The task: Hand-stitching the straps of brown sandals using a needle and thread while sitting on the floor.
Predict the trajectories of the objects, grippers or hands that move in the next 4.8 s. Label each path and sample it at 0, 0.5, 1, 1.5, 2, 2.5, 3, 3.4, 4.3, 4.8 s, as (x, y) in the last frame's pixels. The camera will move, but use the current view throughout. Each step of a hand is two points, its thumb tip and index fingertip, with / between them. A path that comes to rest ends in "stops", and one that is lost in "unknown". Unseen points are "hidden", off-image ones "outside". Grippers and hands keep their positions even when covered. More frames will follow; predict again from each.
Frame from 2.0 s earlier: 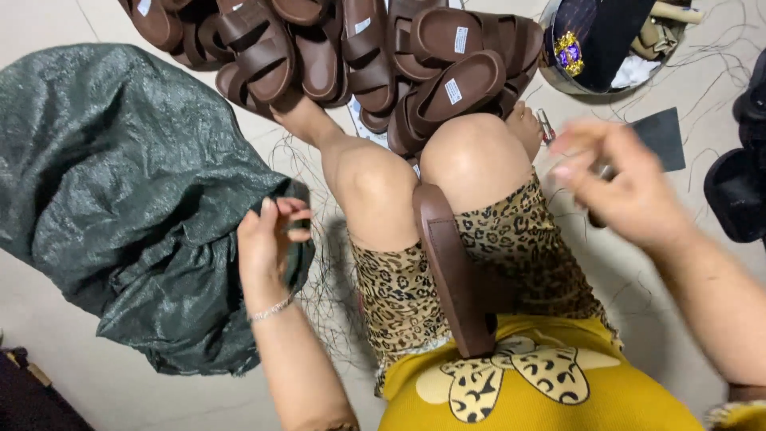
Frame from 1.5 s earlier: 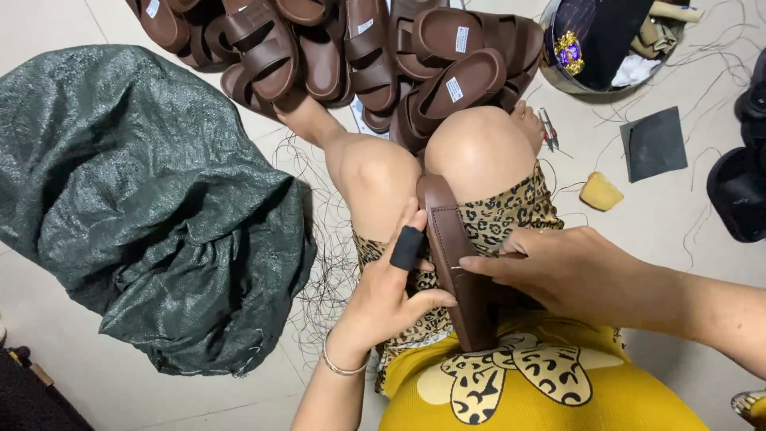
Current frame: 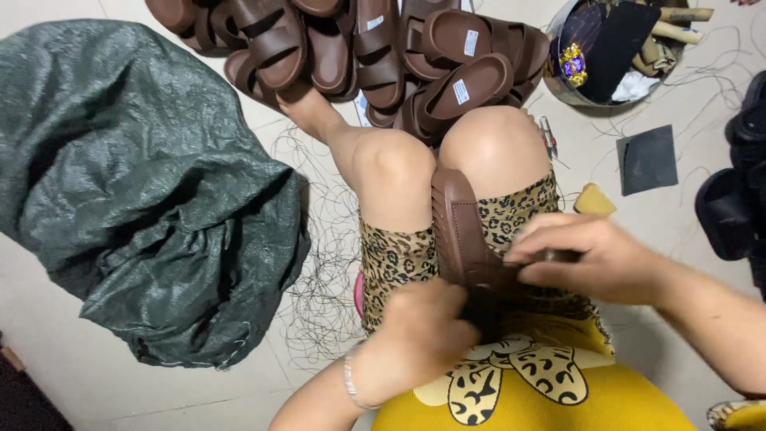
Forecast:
stitching awl: (553, 255) (511, 255) (629, 140) (604, 152) (578, 165) (508, 247) (508, 245) (522, 243) (554, 241) (546, 254)
dark stitching thread: hidden hidden hidden hidden (490, 169) (485, 155) (485, 155) (485, 155) (496, 158) (501, 157)
left hand: (452, 312)/(443, 309) (474, 332)/(454, 345) (412, 276)/(410, 256) (375, 200)/(369, 189) (278, 154)/(290, 165) (453, 283)/(426, 193) (453, 283)/(429, 197) (450, 275)/(424, 197) (389, 267)/(385, 248) (381, 261)/(377, 236)
right hand: (531, 268)/(515, 261) (480, 281)/(482, 287) (587, 136)/(577, 127) (522, 285)/(521, 278) (541, 181)/(530, 168) (518, 271)/(468, 246) (518, 267)/(470, 246) (477, 255)/(465, 253) (533, 258)/(510, 251) (510, 276)/(521, 289)

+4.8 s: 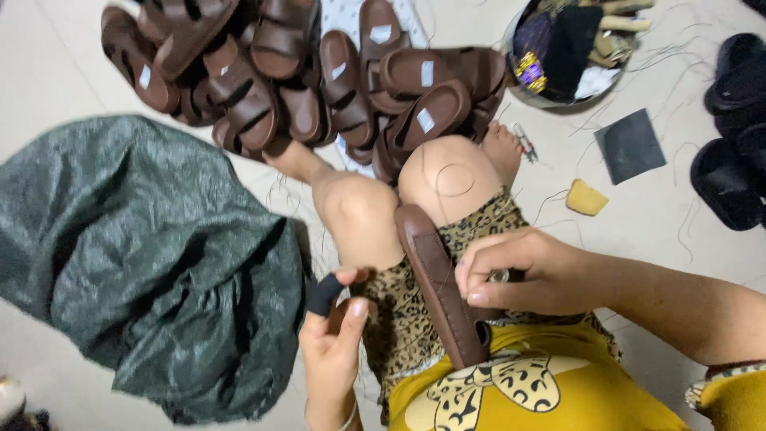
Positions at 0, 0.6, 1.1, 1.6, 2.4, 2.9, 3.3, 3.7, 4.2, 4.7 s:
stitching awl: (503, 275) (530, 239) (550, 212) (522, 230) (481, 255) (436, 263) (445, 263) (504, 277) (500, 293) hidden
dark stitching thread: (445, 192) (442, 190) (398, 218) (354, 246) (487, 183) (482, 193) hidden hidden hidden hidden
left hand: (358, 302)/(353, 278) (393, 293)/(397, 276) (391, 301)/(416, 283) (262, 177)/(285, 177) (428, 300)/(393, 221) (417, 292)/(388, 250) (424, 286)/(421, 265) (328, 284)/(317, 268) (353, 275)/(345, 257) (366, 280)/(363, 283)
right hand: (471, 303)/(487, 313) (450, 244)/(459, 252) (523, 214)/(507, 177) (457, 236)/(472, 282) (496, 280)/(444, 262) (444, 275)/(428, 254) (465, 273)/(443, 247) (475, 305)/(481, 305) (466, 313)/(469, 315) (495, 168)/(493, 162)

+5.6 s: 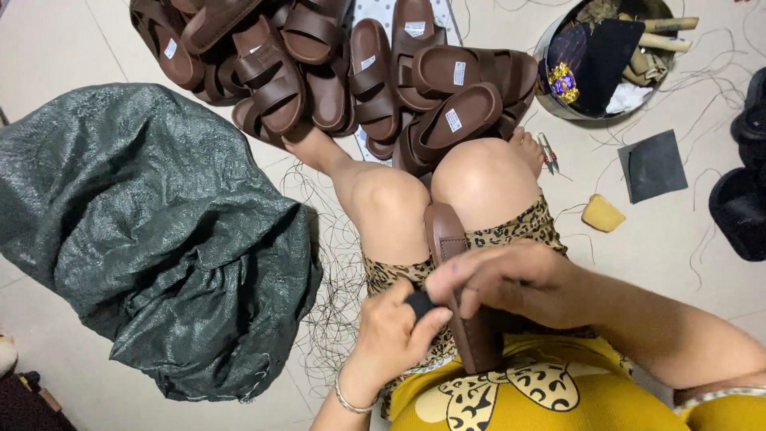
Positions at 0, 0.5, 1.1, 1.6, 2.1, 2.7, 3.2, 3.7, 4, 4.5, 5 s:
stitching awl: hidden hidden (497, 256) (481, 259) (594, 225) (522, 259) (712, 88) (620, 157) (566, 198) (499, 249) (481, 243)
left hand: (443, 310)/(406, 327) (295, 280)/(289, 269) (452, 290)/(421, 219) (416, 308)/(423, 305) (396, 289)/(386, 283) (483, 321)/(468, 319) (423, 286)/(417, 300) (360, 192)/(359, 175) (300, 176)/(299, 202) (442, 291)/(426, 209) (450, 283)/(425, 210)
right hand: (481, 284)/(470, 304) (572, 216)/(538, 170) (516, 275)/(470, 256) (479, 270)/(464, 242) (570, 258)/(533, 231) (491, 278)/(494, 283) (647, 95)/(652, 87) (501, 294)/(504, 299) (529, 179)/(532, 186) (513, 274)/(463, 253) (503, 266)/(464, 248)

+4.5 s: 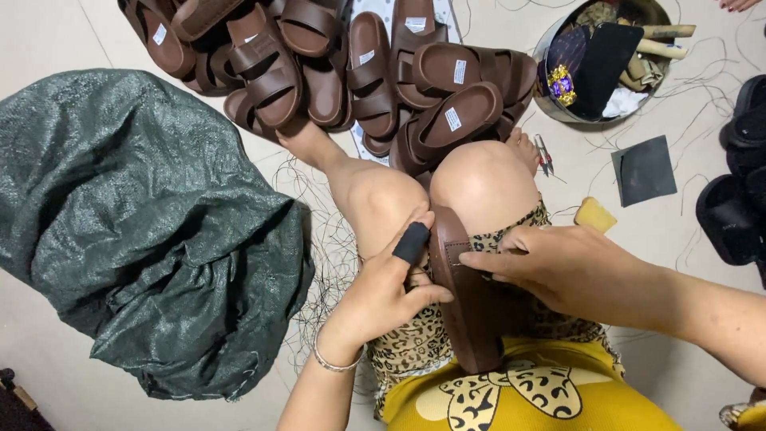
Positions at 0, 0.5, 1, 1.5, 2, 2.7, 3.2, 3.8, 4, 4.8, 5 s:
stitching awl: (505, 253) (487, 247) (482, 254) (610, 216) (501, 246) (480, 253) (588, 224) (543, 259) (545, 269) (535, 265) (533, 265)
dark stitching thread: hidden hidden hidden hidden hidden hidden (399, 262) (400, 258) (398, 266) (503, 212) (511, 208)
left hand: (448, 295)/(433, 212) (455, 287)/(431, 212) (419, 296)/(424, 295) (399, 259)/(392, 243) (460, 294)/(434, 210) (415, 270)/(418, 274) (370, 265)/(363, 254) (322, 250)/(318, 239) (342, 251)/(342, 239) (377, 269)/(380, 274) (459, 311)/(426, 333)
right hand: (517, 278)/(469, 257) (508, 270)/(469, 252) (479, 265)/(468, 236) (590, 223)/(555, 197) (512, 268)/(472, 249) (483, 266)/(462, 232) (571, 250)/(537, 218) (521, 286)/(506, 244) (512, 291)/(511, 299) (563, 198)/(554, 162) (508, 282)/(487, 235)

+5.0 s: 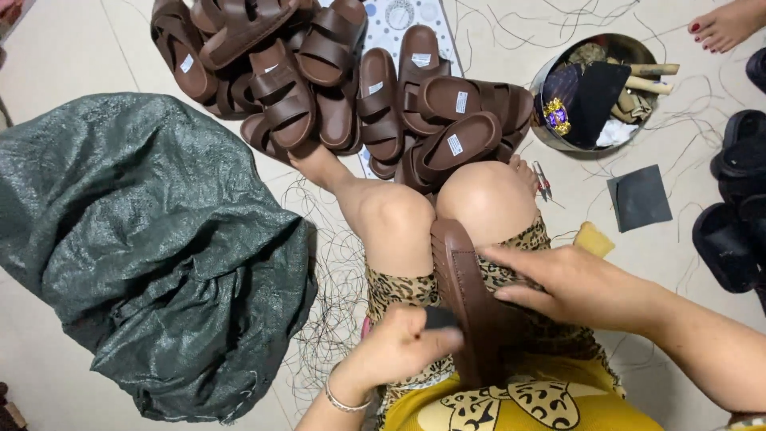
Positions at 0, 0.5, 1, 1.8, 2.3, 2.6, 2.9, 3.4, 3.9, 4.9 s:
stitching awl: (527, 281) (519, 267) (510, 253) (486, 259) (470, 263) (558, 247) (541, 264) (532, 277) hidden hidden
dark stitching thread: (504, 226) (523, 215) (508, 214) (508, 214) (504, 214) (508, 224) (510, 222) hidden hidden hidden
left hand: (456, 324)/(424, 345) (452, 319)/(420, 344) (415, 281)/(391, 233) (457, 289)/(435, 226) (431, 271)/(433, 272) (401, 266)/(397, 249) (410, 268)/(401, 241) (417, 272)/(414, 254) (407, 270)/(411, 273) (441, 288)/(420, 308)
right hand: (502, 297)/(483, 252) (496, 220)/(519, 261) (537, 283)/(474, 259) (485, 267)/(462, 244) (479, 274)/(469, 249) (563, 260)/(518, 238) (510, 284)/(536, 299) (505, 294)/(522, 305) (509, 227)/(508, 225) (490, 225)/(499, 269)

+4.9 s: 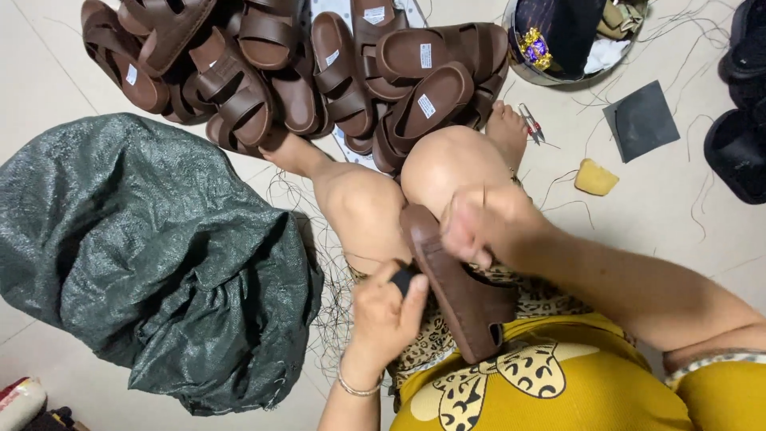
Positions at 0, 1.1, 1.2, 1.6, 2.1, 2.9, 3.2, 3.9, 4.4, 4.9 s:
stitching awl: hidden (450, 237) (449, 238) (452, 232) (455, 225) (523, 231) (474, 227) hidden hidden hidden
dark stitching thread: hidden hidden hidden hidden hidden (374, 260) (393, 270) (374, 247) hidden hidden
left hand: (420, 279)/(405, 300) (426, 277)/(406, 211) (428, 277)/(407, 212) (442, 268)/(416, 211) (399, 286)/(395, 274) (370, 264)/(359, 240) (382, 268)/(375, 243) (298, 267)/(295, 272) (431, 300)/(402, 312) (423, 283)/(402, 231)
right hand: (450, 213)/(470, 256) (490, 237)/(440, 238) (492, 237)/(440, 236) (507, 230)/(461, 234) (457, 242)/(456, 218) (479, 263)/(508, 272) (436, 254)/(441, 254) outside (480, 260)/(496, 259) (477, 268)/(497, 268)

